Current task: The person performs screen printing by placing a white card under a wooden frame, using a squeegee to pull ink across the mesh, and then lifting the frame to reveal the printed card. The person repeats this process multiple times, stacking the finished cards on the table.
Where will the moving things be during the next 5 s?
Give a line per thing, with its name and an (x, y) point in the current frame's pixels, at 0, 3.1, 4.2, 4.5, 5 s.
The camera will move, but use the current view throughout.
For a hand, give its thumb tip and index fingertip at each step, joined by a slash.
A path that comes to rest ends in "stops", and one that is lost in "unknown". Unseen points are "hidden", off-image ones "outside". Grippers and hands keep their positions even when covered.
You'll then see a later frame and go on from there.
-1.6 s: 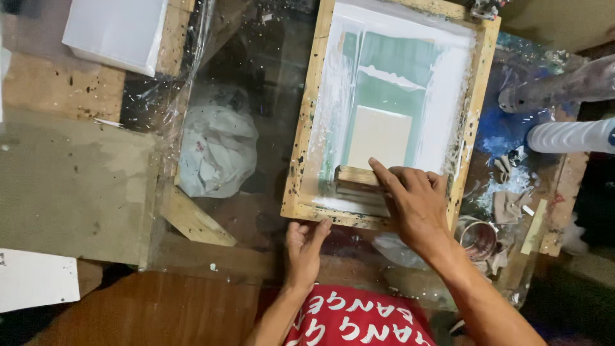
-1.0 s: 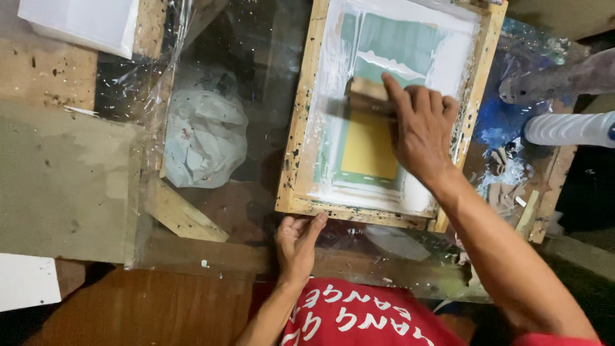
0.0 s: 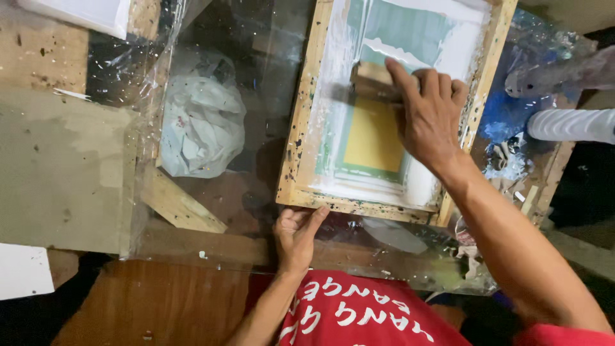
wooden squeegee: (386, 81) hidden (592, 160) (445, 123) (408, 46)
wooden screen printing frame: (396, 96) hidden (523, 81) (409, 88) (405, 91)
left hand: (326, 214)/(320, 212) (360, 179)/(369, 159) (366, 251)/(332, 208) (342, 249)/(315, 236) (343, 244)/(320, 228)

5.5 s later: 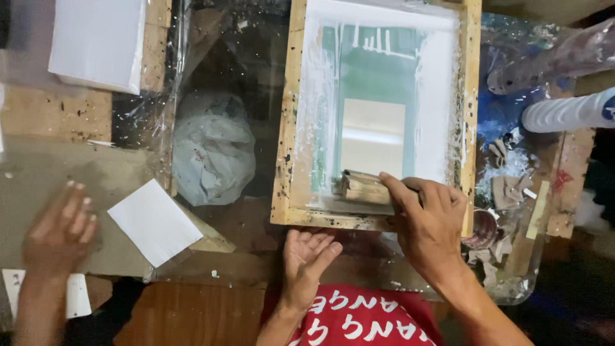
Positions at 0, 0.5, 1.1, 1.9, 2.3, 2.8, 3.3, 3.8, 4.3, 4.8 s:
wooden squeegee: (377, 190) (374, 96) (362, 178) (366, 176) (360, 156) (367, 90) (360, 150) (369, 70) (360, 167) (369, 71)
left hand: (336, 249)/(311, 245) (337, 245)/(312, 245) (323, 226)/(317, 230) (328, 222)/(320, 231) (330, 222)/(322, 228) (327, 224)/(320, 228) (331, 222)/(324, 233) (328, 227)/(321, 227) (330, 223)/(326, 227) (329, 230)/(325, 243)
right hand: (395, 200)/(383, 182) (391, 109)/(381, 87) (384, 191)/(366, 166) (381, 202)/(370, 167) (374, 172)/(366, 144) (382, 115)/(372, 78) (374, 167)/(363, 141) (380, 96)/(373, 54) (375, 185)/(364, 158) (384, 97)/(374, 55)

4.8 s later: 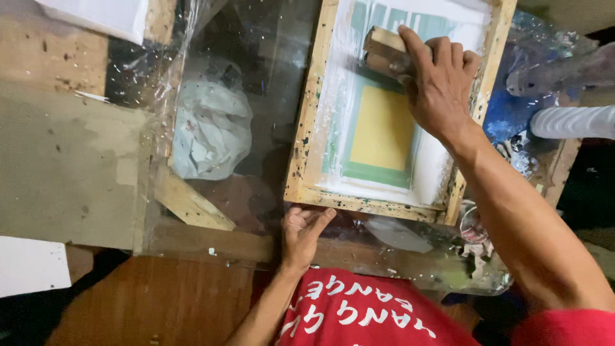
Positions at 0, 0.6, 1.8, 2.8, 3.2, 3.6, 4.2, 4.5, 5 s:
wooden squeegee: (397, 55) (611, 94) outside (479, 161) (431, 44) outside outside stops
wooden screen printing frame: (397, 96) (451, 60) (448, 35) (423, 77) (390, 103) (382, 108) (390, 94) (390, 92) (404, 75)
left hand: (333, 217)/(329, 229) (387, 205)/(399, 184) (322, 83)/(331, 84) (331, 223)/(307, 195) (341, 212)/(308, 224) (332, 221)/(316, 204) (328, 220)/(314, 219) (335, 215)/(321, 210) (284, 227)/(289, 217)
right hand: (406, 84)/(407, 37) outside outside (513, 197)/(537, 164) (454, 71)/(456, 26) outside (505, 231)/(508, 213) (470, 248)/(480, 228) (463, 207)/(474, 192)

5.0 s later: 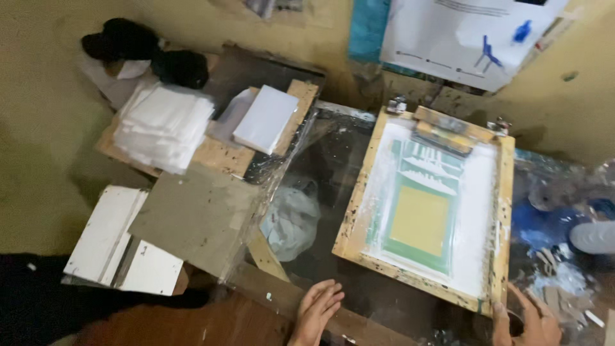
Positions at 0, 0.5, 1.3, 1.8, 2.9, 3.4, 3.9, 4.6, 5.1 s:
thin bunch of glossy white sheets: hidden hidden (267, 121) (265, 121) (253, 125) (266, 225) (293, 286) (298, 302) (291, 303)
left hand: (330, 292)/(336, 290) (250, 214)/(251, 209) (254, 149)/(251, 153) (254, 145)/(246, 148) (240, 159)/(239, 161) (236, 271)/(243, 267) unknown
right hand: (503, 309)/(514, 296) (349, 196)/(345, 180) (301, 116)/(301, 104) (299, 115)/(299, 104) (293, 98)/(299, 88) (268, 217)/(237, 198) (301, 284)/(298, 283) (318, 306)/(316, 310) (312, 308)/(309, 306)

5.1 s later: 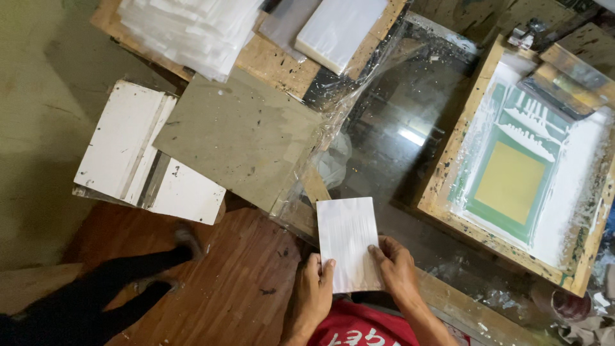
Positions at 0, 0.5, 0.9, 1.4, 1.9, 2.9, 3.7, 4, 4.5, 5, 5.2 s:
wooden screen printing frame: (522, 161) (522, 161) (522, 161) (522, 161) (570, 129) (570, 125) (569, 126) (557, 127) (563, 131) (560, 137) (554, 137)
thin bunch of glossy white sheets: (350, 245) (350, 243) (346, 248) (372, 242) (471, 196) (490, 199) (505, 201) (504, 201) (498, 201) (500, 200) (516, 205)
left hand: (332, 266)/(328, 277) (329, 264)/(330, 269) (322, 263)/(322, 272) (348, 258)/(349, 261) (448, 194)/(440, 203) (474, 187)/(465, 190) (497, 197)/(486, 174) (494, 205)/(482, 183) (477, 225)/(476, 177) (481, 222)/(476, 178) (503, 229)/(501, 189)
right hand: (374, 253)/(368, 249) (374, 253)/(370, 251) (440, 270)/(452, 255) (508, 265)/(539, 238) outside outside outside outside outside outside outside

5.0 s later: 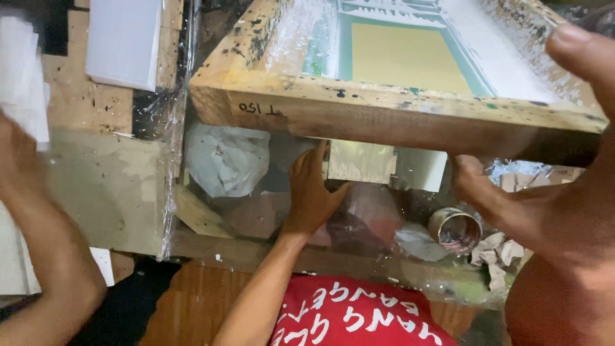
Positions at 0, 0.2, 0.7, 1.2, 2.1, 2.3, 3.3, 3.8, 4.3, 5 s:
wooden squeegee: outside outside outside outside outside outside (351, 170) (348, 141) (351, 126) (344, 171)
wooden screen printing frame: (404, 62) (399, 62) (395, 97) (394, 96) (375, 112) (376, 114) (375, 98) (373, 102) (369, 100) (367, 103)
left hand: (351, 190)/(326, 149) (362, 196)/(340, 158) (315, 250)/(292, 208) (316, 241)/(291, 234) (322, 222)/(298, 202) (322, 223)/(301, 202) (322, 229)/(306, 235) (322, 225)/(304, 236) (322, 225)/(306, 235) (324, 220)/(311, 214)
right hand: (466, 150)/(563, 50) (466, 152)/(548, 71) (424, 225)/(490, 222) (461, 232)/(489, 215) (406, 10)/outside outside (379, 179)/(368, 162) (376, 157)/(365, 121) (383, 148)/(362, 112) (379, 196)/(356, 157)

